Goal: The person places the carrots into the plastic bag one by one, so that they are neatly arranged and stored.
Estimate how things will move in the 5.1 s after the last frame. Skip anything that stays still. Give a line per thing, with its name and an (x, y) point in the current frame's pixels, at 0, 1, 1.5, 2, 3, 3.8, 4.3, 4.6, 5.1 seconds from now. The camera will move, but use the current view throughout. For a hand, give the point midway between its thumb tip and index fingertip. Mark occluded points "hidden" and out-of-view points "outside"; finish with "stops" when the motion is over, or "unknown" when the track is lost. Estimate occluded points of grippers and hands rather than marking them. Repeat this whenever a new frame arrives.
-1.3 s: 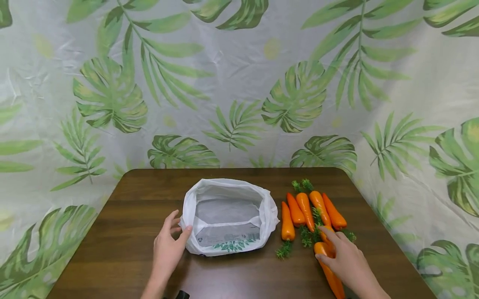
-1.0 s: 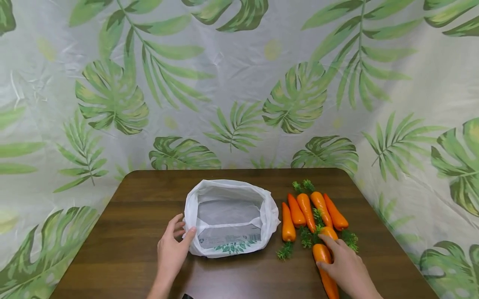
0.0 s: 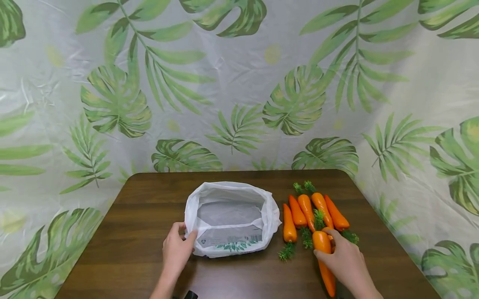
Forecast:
orange toy carrot: (326, 261) (296, 229) (283, 219) (260, 213) (233, 230) (230, 241) stops
right hand: (321, 239) (294, 210) (280, 202) (256, 198) (226, 228) (226, 238) (226, 237) (224, 232) (231, 220)

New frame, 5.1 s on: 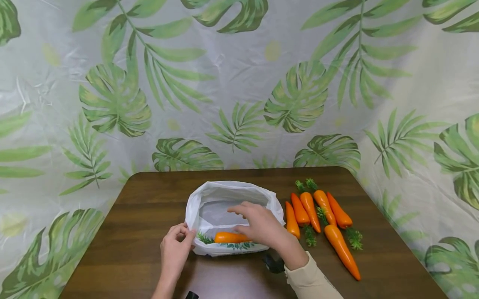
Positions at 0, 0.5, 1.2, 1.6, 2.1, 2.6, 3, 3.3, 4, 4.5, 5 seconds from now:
orange toy carrot: (341, 248) (341, 248) (341, 248) (341, 248) (341, 248) (340, 247) (339, 248) (339, 248) (338, 243) (329, 233) (315, 223)
right hand: (233, 219) (260, 211) (299, 211) (316, 218) (330, 229) (334, 233) (333, 233) (334, 234) (332, 227) (323, 220) (310, 212)

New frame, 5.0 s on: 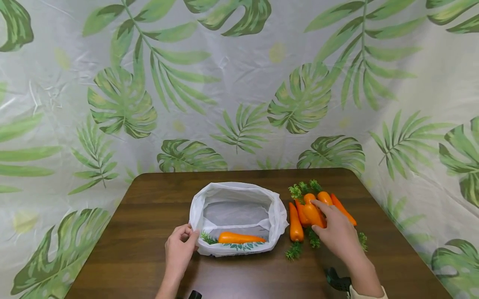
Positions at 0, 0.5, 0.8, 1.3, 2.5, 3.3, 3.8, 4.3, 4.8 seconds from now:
orange toy carrot: (319, 223) (299, 213) (288, 208) (270, 208) (238, 222) (237, 230) stops
right hand: (314, 212) (295, 204) (282, 200) (264, 200) (233, 218) (236, 225) (236, 224) (236, 217) (250, 207)

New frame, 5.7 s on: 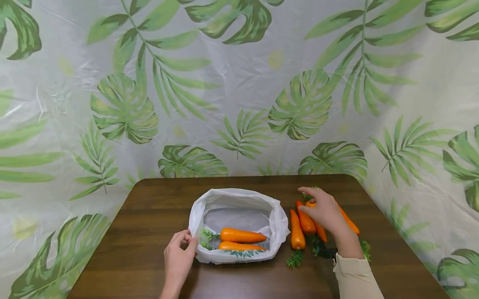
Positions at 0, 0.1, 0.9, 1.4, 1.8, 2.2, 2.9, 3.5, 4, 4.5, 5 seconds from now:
orange toy carrot: (317, 223) (317, 223) (317, 219) (316, 218) (315, 219) (315, 217) (314, 209) (306, 207) (287, 202) (270, 204) (256, 211)
right hand: (301, 197) (305, 197) (312, 204) (313, 204) (312, 206) (313, 202) (314, 195) (304, 191) (283, 186) (264, 191) (248, 203)

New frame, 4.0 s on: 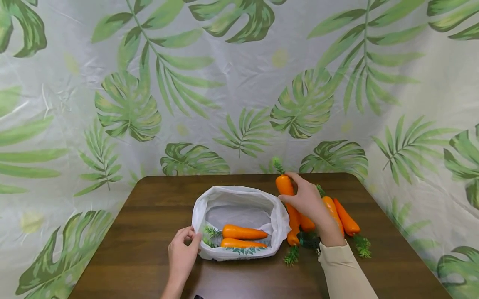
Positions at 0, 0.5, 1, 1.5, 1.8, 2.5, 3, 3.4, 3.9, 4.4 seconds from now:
orange toy carrot: (289, 199) (272, 201) (258, 208) (247, 211) (244, 212) (242, 218) stops
right hand: (284, 184) (266, 189) (250, 201) (239, 210) (238, 211) (239, 215) (240, 216) (242, 215) (242, 218) (243, 213)

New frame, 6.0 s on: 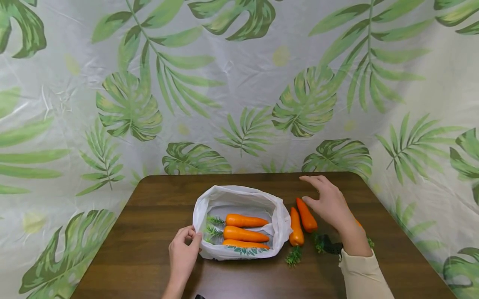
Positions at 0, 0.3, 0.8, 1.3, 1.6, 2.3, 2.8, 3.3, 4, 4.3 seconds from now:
orange toy carrot: (335, 216) (335, 216) (335, 216) (334, 214) (334, 214) (325, 216) (324, 217) (324, 215) (324, 209) (323, 206)
right hand: (304, 187) (311, 187) (320, 190) (323, 197) (324, 199) (320, 204) (319, 205) (319, 204) (320, 196) (319, 193)

